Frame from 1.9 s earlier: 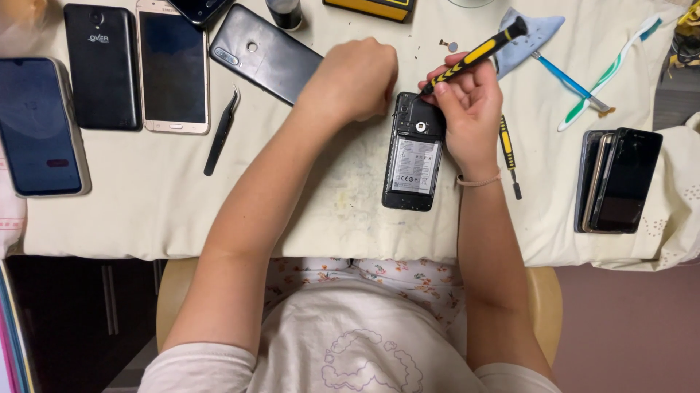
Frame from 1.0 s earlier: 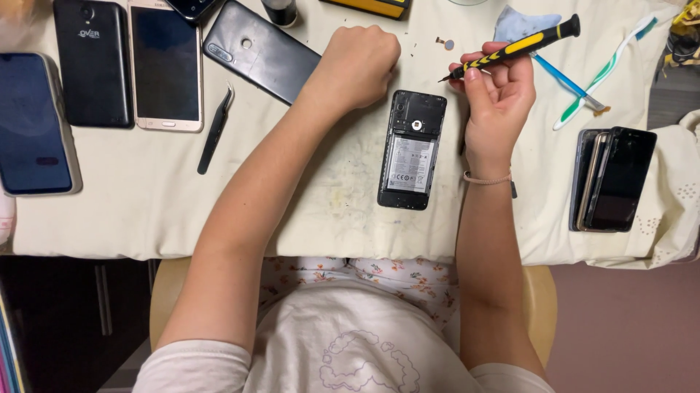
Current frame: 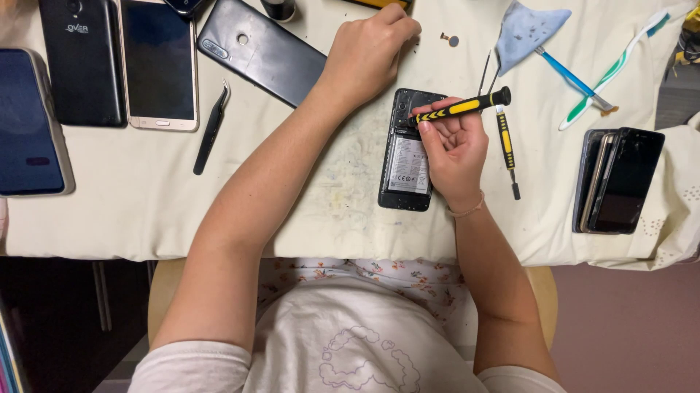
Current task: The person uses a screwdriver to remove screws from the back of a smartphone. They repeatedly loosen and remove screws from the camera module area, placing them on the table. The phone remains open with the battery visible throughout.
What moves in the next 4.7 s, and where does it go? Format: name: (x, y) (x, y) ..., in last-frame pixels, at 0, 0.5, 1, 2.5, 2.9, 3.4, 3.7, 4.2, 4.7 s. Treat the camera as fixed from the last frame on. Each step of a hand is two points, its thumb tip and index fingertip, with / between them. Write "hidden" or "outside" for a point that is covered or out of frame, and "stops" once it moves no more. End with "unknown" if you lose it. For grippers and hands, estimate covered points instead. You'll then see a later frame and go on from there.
black and yellow screwdriver: (459, 107) (421, 106) (429, 112) (434, 117) (427, 107) (431, 120) (424, 105) (428, 97) (440, 90)
left hand: (396, 41)/(411, 37) (439, 105)/(483, 90) (420, 118)/(427, 111) (424, 129)/(464, 125) (426, 126)/(434, 99) (433, 131)/(426, 114) (429, 112)/(436, 113) (466, 73)/(429, 55) (415, 48)/(396, 44)
right hand: (425, 123)/(436, 110) (408, 124)/(411, 119) (398, 126)/(406, 121) (421, 125)/(431, 107) (415, 122)/(421, 128) (406, 124)/(409, 120) (407, 126)/(409, 121) (413, 119)/(412, 111) (418, 114)/(417, 99)

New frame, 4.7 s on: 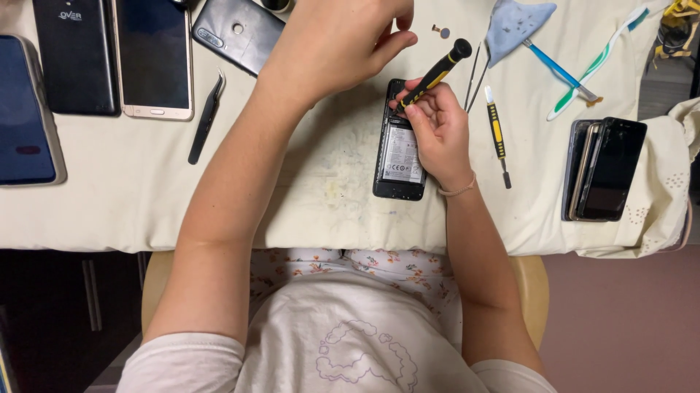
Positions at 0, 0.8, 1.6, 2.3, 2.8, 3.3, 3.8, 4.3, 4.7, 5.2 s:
black and yellow screwdriver: (431, 79) (426, 101) (455, 69) (488, 70) (489, 71) (491, 71) (438, 83) (427, 89) (419, 101) (424, 94)
left hand: (406, 36)/(388, 31) (413, 99)/(440, 96) (383, 92)/(379, 100) (391, 96)/(389, 112) (389, 105)/(391, 120) (393, 105)/(393, 115) (356, 85)/(360, 90) (368, 71)/(395, 64) (418, 113)/(414, 93) (431, 108)/(426, 82)
right hand: (410, 102)/(409, 88) (402, 115)/(400, 116) (428, 89)/(432, 74) (462, 79)/(469, 68) (464, 80)/(471, 69) (464, 80)/(472, 69) (413, 103)/(417, 87) (408, 108)/(408, 92) (397, 116)/(395, 101) (396, 112)/(404, 102)

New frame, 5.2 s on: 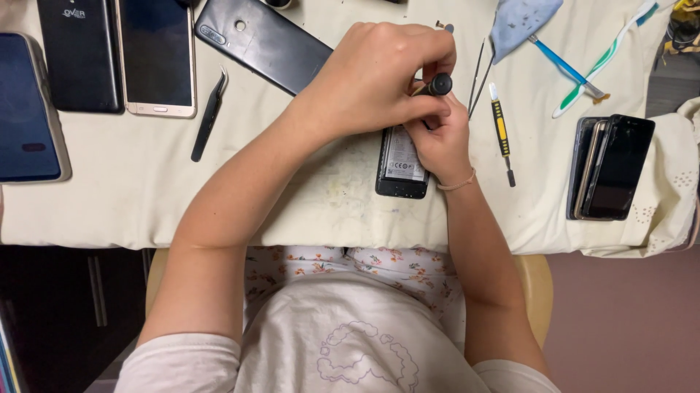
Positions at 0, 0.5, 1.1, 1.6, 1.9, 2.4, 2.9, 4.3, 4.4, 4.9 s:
black and yellow screwdriver: (431, 88) (458, 68) (498, 65) (480, 70) (473, 83) (474, 83) (444, 94) (430, 101) (438, 95) (442, 94)
left hand: (439, 102)/(434, 75) (373, 102)/(382, 108) (385, 100)/(384, 112) (395, 77)/(389, 77) (404, 41)/(400, 39) (393, 37)/(394, 36) (453, 49)/(482, 29) (436, 113)/(492, 95) (446, 109)/(483, 90) (449, 101)/(475, 80)
right hand: (403, 107)/(410, 96) (430, 88)/(432, 73) (465, 77)/(474, 65) (449, 88)/(457, 78) (442, 99)/(455, 90) (441, 100)/(453, 91) (424, 108)/(426, 105) (428, 114)/(439, 92) (425, 115)/(433, 91) (429, 111)/(428, 122)

